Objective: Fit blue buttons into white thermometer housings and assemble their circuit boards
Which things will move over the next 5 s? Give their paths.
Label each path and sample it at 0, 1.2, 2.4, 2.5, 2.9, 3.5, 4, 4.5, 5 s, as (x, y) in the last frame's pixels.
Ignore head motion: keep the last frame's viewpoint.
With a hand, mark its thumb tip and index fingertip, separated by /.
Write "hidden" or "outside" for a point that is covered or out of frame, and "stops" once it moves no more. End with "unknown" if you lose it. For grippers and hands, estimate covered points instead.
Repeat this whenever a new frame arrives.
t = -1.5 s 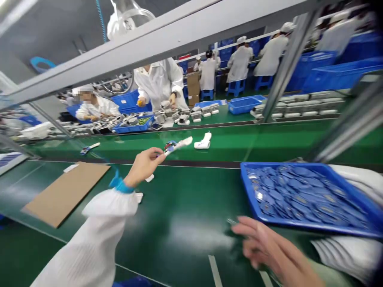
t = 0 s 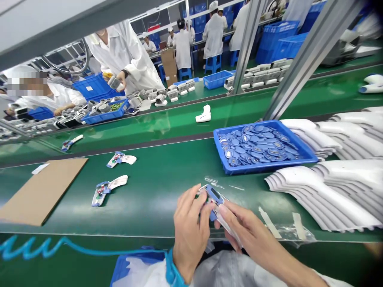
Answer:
thermometer body with circuit board: (215, 206) (217, 200) (221, 212) (222, 212) (218, 219) (213, 213) (212, 212) (177, 190) (180, 182)
white housing half shell: (302, 177) (302, 177) (285, 197) (283, 198) (220, 216) (211, 216) (210, 216) (176, 192) (180, 182)
left hand: (206, 203)/(211, 194) (217, 208)/(209, 187) (212, 202)/(215, 208) (211, 200)/(216, 208) (221, 215)/(216, 209) (219, 223)/(218, 224) (221, 223)/(216, 213) (176, 198)/(172, 187) (186, 181)/(184, 180)
right hand: (217, 207)/(215, 224) (230, 217)/(219, 200) unknown

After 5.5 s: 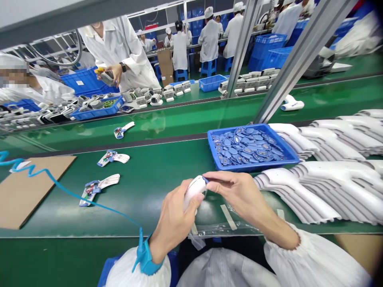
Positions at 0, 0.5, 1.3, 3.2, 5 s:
thermometer body with circuit board: (195, 191) (199, 190) (203, 208) (252, 106) (252, 106)
thermometer body with circuit board: (124, 130) (124, 130) (124, 130) (159, 108) (192, 205)
white housing half shell: (195, 191) (199, 190) (203, 208) (252, 106) (252, 106)
white housing half shell: (287, 179) (287, 179) (287, 179) (287, 179) (260, 196)
left hand: (200, 193)/(201, 185) (200, 195)/(199, 191) (193, 180)/(189, 196) (162, 112)/(160, 115) (198, 194)/(201, 197)
right hand: (207, 182)/(203, 176) (209, 189)/(200, 186) (204, 204)/(203, 203) (222, 191)/(217, 188) (261, 206)/(267, 192)

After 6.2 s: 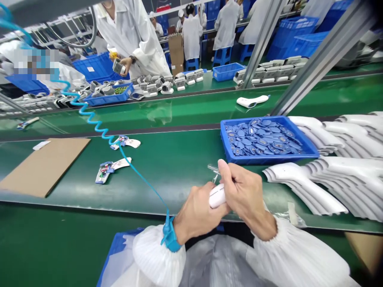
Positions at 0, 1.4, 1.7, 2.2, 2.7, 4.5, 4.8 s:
thermometer body with circuit board: (218, 196) (180, 171) (209, 179) (211, 178) (216, 194) (180, 106) (180, 106)
thermometer body with circuit board: (126, 143) (126, 143) (126, 143) (126, 143) (126, 143) (126, 143) (140, 146)
white housing half shell: (218, 196) (180, 171) (209, 179) (211, 178) (217, 193) (180, 106) (180, 106)
blue oval button piece: hidden (232, 132) (220, 157) (226, 171) (238, 199) hidden hidden
left hand: (229, 203)/(222, 202) (187, 173)/(182, 174) (216, 172)/(212, 179) (218, 181)/(219, 171) (201, 176)/(198, 192) (163, 142)/(161, 141) unknown
right hand: (218, 165)/(225, 187) (235, 130)/(230, 134) (227, 157)/(219, 155) (227, 173)/(217, 164) (227, 200)/(222, 194) (212, 171)/(211, 170) (220, 175)/(215, 180)

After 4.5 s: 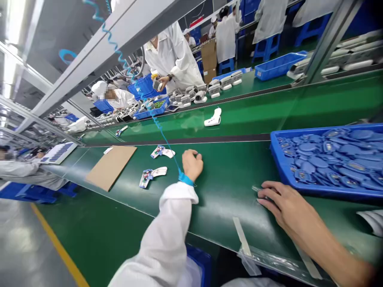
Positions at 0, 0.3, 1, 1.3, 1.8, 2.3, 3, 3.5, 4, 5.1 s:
thermometer body with circuit board: (163, 152) (175, 158) (256, 191) (294, 240) (276, 228) (283, 232) (280, 240) (297, 255) (305, 254) (233, 189)
white housing half shell: outside outside outside outside outside (382, 241) (274, 236) (295, 251) (302, 250) (229, 188)
right hand: (262, 198)/(259, 195) (274, 206)/(266, 209) (322, 228)/(306, 212) (304, 235)/(295, 238) (363, 246)/(363, 232) unknown

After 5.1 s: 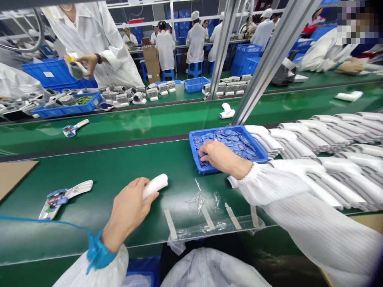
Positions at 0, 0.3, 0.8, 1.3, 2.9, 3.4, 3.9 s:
thermometer body with circuit board: (154, 186) (166, 200) (182, 198) (187, 203) (135, 181) (206, 115) (206, 115)
thermometer body with circuit board: (75, 128) (75, 128) (75, 128) (75, 128) (75, 128) (116, 119) (129, 115)
white housing half shell: (154, 186) (165, 200) (182, 199) (187, 204) (134, 181) (206, 115) (206, 115)
blue oval button piece: (201, 155) (201, 168) (194, 188) hidden hidden hidden hidden
left hand: (153, 191)/(150, 187) (170, 185)/(170, 194) (189, 199)/(191, 189) (178, 194)/(178, 202) (129, 170)/(124, 188) unknown
right hand: (204, 156)/(203, 158) (202, 164)/(200, 163) (195, 189)/(191, 182) (197, 203)/(194, 199) (220, 217)/(216, 200) unknown

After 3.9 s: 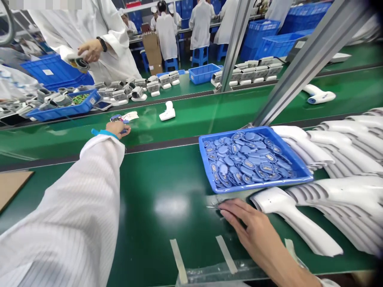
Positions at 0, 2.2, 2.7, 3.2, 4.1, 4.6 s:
thermometer body with circuit board: (124, 119) (137, 231) (138, 209) (129, 217) (200, 246) (209, 256)
white housing half shell: (290, 211) (290, 211) (290, 211) (290, 211) (290, 211) (298, 213)
left hand: (131, 117)/(128, 119) outside/(128, 273) (134, 214)/(120, 210) (138, 223)/(132, 208) (196, 249)/(193, 230) (205, 263)/(201, 237)
right hand: (224, 211)/(216, 210) (213, 251)/(210, 238) (234, 279)/(229, 278) outside/(229, 269) (255, 236)/(251, 227) (303, 241)/(308, 219)

